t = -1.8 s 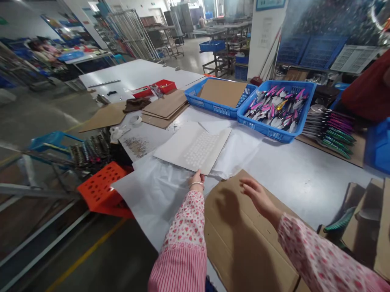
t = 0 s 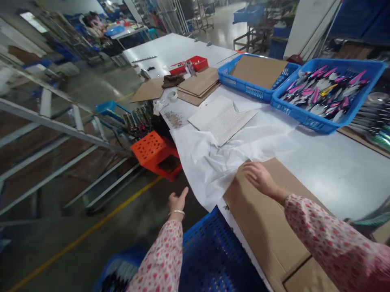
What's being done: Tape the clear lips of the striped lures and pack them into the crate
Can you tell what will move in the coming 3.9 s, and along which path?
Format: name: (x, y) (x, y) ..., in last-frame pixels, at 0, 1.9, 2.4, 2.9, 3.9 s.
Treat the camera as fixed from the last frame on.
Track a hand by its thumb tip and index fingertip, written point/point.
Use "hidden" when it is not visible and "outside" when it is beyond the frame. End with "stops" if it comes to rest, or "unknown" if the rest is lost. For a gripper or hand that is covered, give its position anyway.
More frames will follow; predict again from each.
translucent plastic sheet: (229, 158) (288, 126) (295, 158) (309, 216) (309, 216)
translucent plastic sheet: (198, 166) (207, 178) (199, 172) (193, 171) (220, 166)
left hand: (189, 184)/(183, 186) (245, 171)/(238, 162) (223, 158)/(218, 153) (229, 162)/(222, 152) (214, 142)/(209, 138)

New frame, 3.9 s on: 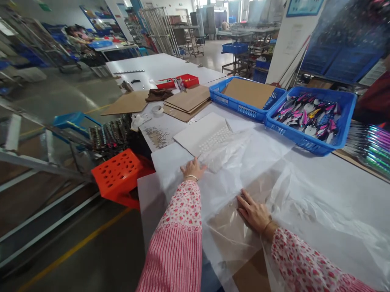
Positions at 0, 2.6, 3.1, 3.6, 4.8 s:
white rectangular board: (204, 135) (207, 164) (221, 167) stops
translucent plastic sheet: (323, 223) (323, 223) outside outside outside
translucent plastic sheet: (213, 195) (207, 202) stops
left hand: (206, 165)/(199, 159) (204, 191)/(195, 185) unknown
right hand: (242, 209)/(237, 197) (320, 227)/(308, 222) unknown

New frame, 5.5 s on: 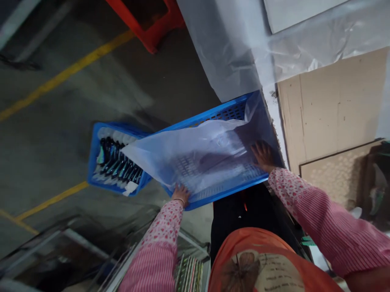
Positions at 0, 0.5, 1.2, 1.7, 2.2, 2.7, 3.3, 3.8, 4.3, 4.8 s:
translucent plastic sheet: (198, 156) (196, 150) (204, 154) (205, 148) (214, 152) (309, 228) stops
blue-green striped lure: hidden hidden hidden hidden (332, 229) (332, 229) (328, 217) (328, 229) (328, 245) (318, 240)
small piece of tape: hidden hidden hidden hidden hidden hidden hidden (350, 244) (333, 261) (340, 270)
left hand: (192, 199)/(192, 192) (215, 162)/(219, 152) (213, 150)/(210, 135) (210, 175)/(210, 168) (213, 182)/(211, 181) (290, 217)/(289, 213) (333, 223)/(343, 212) unknown
right hand: (254, 161)/(251, 147) (241, 153)/(236, 145) (234, 131)/(234, 122) (235, 132)/(236, 121) (247, 170)/(248, 166) (286, 230)/(284, 229) (354, 267)/(342, 256) (350, 246)/(345, 240) (335, 265)/(330, 263) (338, 271)/(346, 274)

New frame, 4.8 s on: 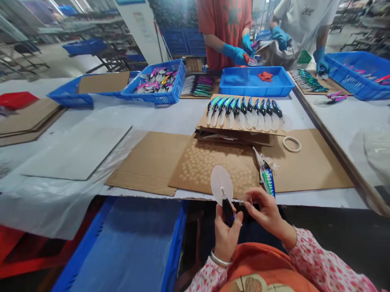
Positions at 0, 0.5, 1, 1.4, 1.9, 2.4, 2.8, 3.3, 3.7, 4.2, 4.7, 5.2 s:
blue-green striped lure: (226, 205) (230, 201) (232, 202) (236, 202) (238, 203) (233, 205) (231, 209) (233, 211) (233, 211) (231, 211) (227, 210) (217, 212)
small piece of tape: (240, 202) (232, 185) (235, 184) (236, 190) (235, 193) (232, 196) (230, 202) (230, 206) (230, 205) (228, 205) (223, 200) (217, 201)
left hand: (239, 212)/(232, 206) (241, 205)/(230, 199) (240, 204)/(230, 194) (246, 215)/(243, 206) (232, 198)/(225, 187) (229, 199)/(228, 192) (226, 203)/(228, 195) (229, 206)/(223, 191) (227, 204)/(221, 192) (224, 204)/(220, 193) (219, 205)/(219, 194) (209, 215)/(203, 198)
right hand: (245, 204)/(245, 197) (239, 187)/(236, 181) (237, 189)/(234, 182) (239, 211)/(232, 188) (228, 213)/(231, 207) (224, 216)/(229, 213) (223, 219)/(226, 215) (226, 227)/(227, 223) (226, 227)/(225, 220) (225, 228)/(224, 220) (219, 222)/(218, 213) (210, 223)/(209, 216)

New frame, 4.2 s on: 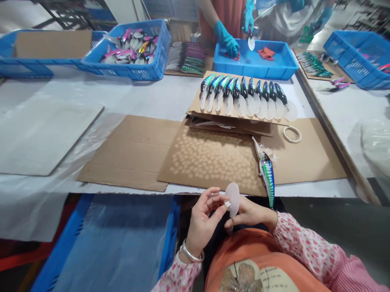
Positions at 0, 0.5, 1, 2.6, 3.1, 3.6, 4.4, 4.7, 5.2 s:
blue-green striped lure: (231, 210) (226, 209) (214, 213) hidden hidden hidden hidden hidden hidden
blue-green striped lure: (267, 170) (267, 170) (267, 170) (267, 170) (263, 166) (244, 171) (242, 186) (244, 188) (248, 193)
small piece of tape: (228, 204) (222, 199) (216, 201) hidden hidden hidden hidden hidden hidden
small piece of tape: hidden hidden hidden hidden (274, 150) (281, 145) (256, 165) (252, 171) (258, 177)
left hand: (224, 205)/(218, 191) (219, 205)/(219, 194) (209, 221)/(199, 199) (204, 177)/(197, 173) (265, 170)/(254, 152) (251, 174)/(244, 165) (254, 190)/(241, 182) (255, 192)/(242, 182) (258, 197)/(249, 186)
right hand: (226, 230)/(223, 219) (219, 224)/(216, 211) (209, 227)/(206, 217) (284, 155)/(283, 153) (279, 151)/(277, 149) (283, 144)/(284, 146) (260, 167)/(259, 162) (256, 174)/(255, 168) (256, 189)/(257, 172)

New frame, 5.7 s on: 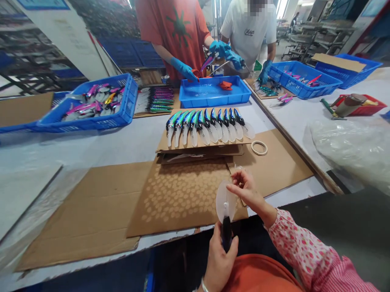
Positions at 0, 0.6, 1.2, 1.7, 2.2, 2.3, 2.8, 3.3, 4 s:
blue-green striped lure: (227, 227) (225, 226) (219, 231) (225, 223) (232, 215) (230, 218) (226, 222) (227, 229) (222, 228)
dark block with green edge: (340, 178) (340, 178) (340, 178) (340, 178) (341, 177) (326, 172) (253, 180) (249, 187) (257, 180)
small piece of tape: (226, 207) (224, 206) (217, 209) (225, 203) (234, 196) (233, 197) (227, 202) (228, 207) (222, 206)
left hand: (234, 236)/(227, 220) (233, 234)/(228, 220) (226, 236)/(223, 230) unknown
right hand: (227, 183)/(232, 177) (238, 181)/(239, 190) (268, 163)/(268, 177) (290, 153)/(291, 157) (334, 177)/(345, 178) (321, 177)/(328, 171) (252, 192)/(252, 173) (250, 192)/(245, 176) (254, 189)/(257, 172)

